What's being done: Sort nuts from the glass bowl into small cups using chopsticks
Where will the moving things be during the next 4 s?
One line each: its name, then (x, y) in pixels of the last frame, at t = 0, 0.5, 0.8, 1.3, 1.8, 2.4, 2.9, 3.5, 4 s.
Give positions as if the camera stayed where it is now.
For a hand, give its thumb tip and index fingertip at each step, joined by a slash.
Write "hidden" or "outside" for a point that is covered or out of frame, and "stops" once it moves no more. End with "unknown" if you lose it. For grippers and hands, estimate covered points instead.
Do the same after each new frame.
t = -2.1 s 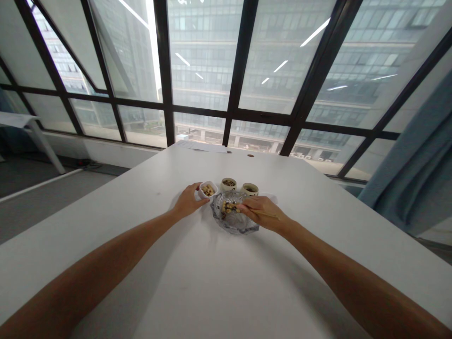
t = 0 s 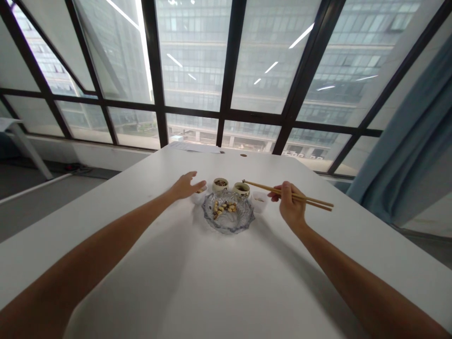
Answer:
pair of wooden chopsticks: (288, 194) (298, 190) (301, 191) (279, 198) (287, 194) (271, 204) (275, 199) (281, 197) (250, 191)
small dark nut: (244, 181) (256, 179) (259, 175) hidden hidden hidden hidden hidden hidden
left hand: (206, 184)/(199, 175) (250, 196)/(237, 188) (246, 191)/(242, 177) (251, 194)/(246, 181) (250, 196)/(240, 188) (200, 183)/(197, 176) (202, 196)/(191, 182) (202, 199)/(194, 190) (203, 200)/(196, 190)
right hand: (286, 182)/(275, 191) (297, 177)/(285, 186) (299, 178)/(287, 186) (267, 192)/(265, 197) (275, 182)/(269, 197) (257, 194)/(258, 209) (273, 187)/(264, 199) (279, 184)/(269, 195) (241, 181)/(235, 191)

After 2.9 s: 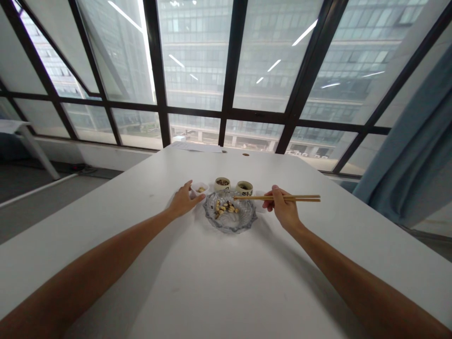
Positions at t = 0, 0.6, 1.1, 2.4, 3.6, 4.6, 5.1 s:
pair of wooden chopsticks: (277, 198) (284, 196) (251, 190) (249, 200) (297, 185) (299, 188) (267, 200)
left hand: (203, 195)/(192, 181) (203, 198)/(196, 189) (204, 199)/(198, 189) (204, 199)/(198, 190) (250, 194)/(241, 183) (247, 193)/(242, 185) (199, 179)/(199, 175)
right hand: (275, 185)/(266, 198) (282, 182)/(271, 194) (242, 179)/(237, 190) (232, 194)/(239, 206) (295, 171)/(285, 183) (292, 173)/(280, 186) (254, 192)/(257, 206)

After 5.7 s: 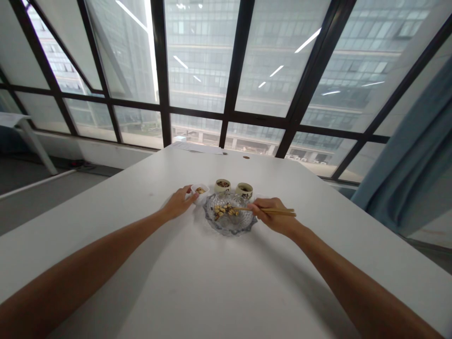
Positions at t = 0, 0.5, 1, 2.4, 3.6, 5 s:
pair of wooden chopsticks: (263, 209) (279, 199) (278, 198) (282, 193) (282, 191) (259, 197)
right hand: (248, 205)/(257, 218) (264, 189)/(263, 201) (266, 189)/(267, 198) (273, 179)/(268, 195) (281, 175)/(270, 187) (246, 188)/(247, 201)

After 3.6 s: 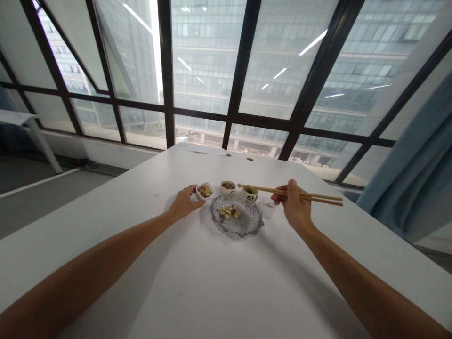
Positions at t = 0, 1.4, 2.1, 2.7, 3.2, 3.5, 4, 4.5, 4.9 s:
pair of wooden chopsticks: (290, 194) (265, 200) (261, 206) (295, 193) (309, 191) (312, 191) (295, 199) (306, 195) (284, 206)
small dark nut: hidden hidden hidden (248, 190) (263, 184) (266, 183) hidden hidden hidden
left hand: (204, 201)/(200, 189) (205, 202)/(199, 197) (205, 202)/(198, 198) (216, 187)/(209, 176) (255, 198)/(245, 191) (256, 198)/(252, 185) (258, 197)/(252, 185) (253, 197)/(246, 190) (238, 181)/(236, 174)
right hand: (289, 178)/(277, 190) (253, 190)/(253, 203) (247, 197)/(252, 211) (293, 179)/(282, 191) (310, 176)/(297, 188) (313, 175)/(298, 187) (282, 191)/(280, 200) (298, 180)/(288, 194) (268, 197)/(270, 212)

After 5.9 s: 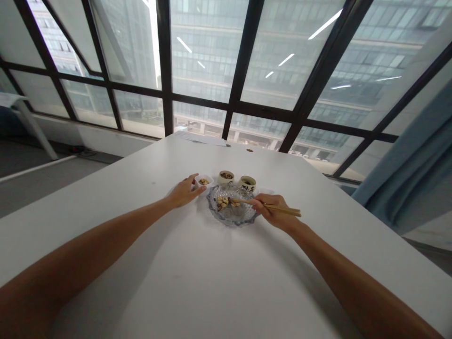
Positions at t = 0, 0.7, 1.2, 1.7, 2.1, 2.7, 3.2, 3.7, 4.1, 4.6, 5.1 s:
pair of wooden chopsticks: (266, 205) (266, 206) (283, 198) (291, 191) (274, 197) (273, 200) (281, 188) (325, 177) (330, 178) (329, 177) (276, 197)
left hand: (204, 187)/(198, 174) (205, 187)/(199, 176) (205, 188)/(200, 176) (205, 188)/(200, 176) (205, 187)/(200, 176) (205, 187)/(201, 177) (205, 188)/(201, 176) (246, 195)/(243, 178) (266, 204)/(273, 183) (262, 200)/(268, 181) (209, 171)/(211, 166)
right hand: (251, 200)/(252, 209) (251, 199)/(253, 209) (273, 187)/(269, 192) (282, 178)/(275, 188) (262, 189)/(261, 201) (259, 193)/(263, 208) (280, 174)/(272, 187) (314, 163)/(306, 181) (318, 164)/(309, 181) (319, 161)/(308, 179) (263, 190)/(266, 203)

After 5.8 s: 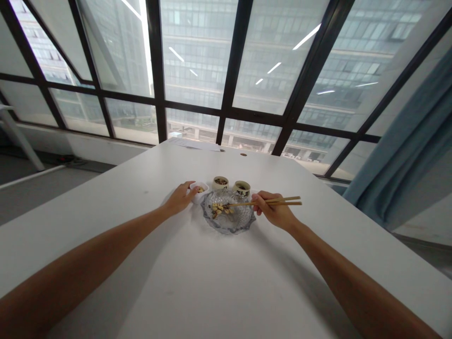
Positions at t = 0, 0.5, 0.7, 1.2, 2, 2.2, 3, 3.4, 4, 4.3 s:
pair of wooden chopsticks: (266, 202) (263, 204) (261, 205) (261, 206) (274, 207) (279, 202) (290, 192) (280, 196) (291, 197) (267, 202)
left hand: (197, 187)/(196, 184) (198, 188)/(198, 184) (198, 188)/(199, 185) (198, 187)/(198, 184) (202, 193)/(197, 182) (201, 194)/(198, 180) (244, 193)/(238, 179) (244, 194)/(242, 183) (242, 192)/(237, 185) (223, 178)/(222, 168)
right hand: (252, 195)/(255, 209) (250, 196)/(252, 210) (249, 197)/(253, 211) (248, 198)/(253, 212) (257, 197)/(256, 208) (263, 190)/(258, 202) (279, 182)/(275, 194) (271, 188)/(268, 198) (283, 181)/(270, 196) (254, 192)/(253, 206)

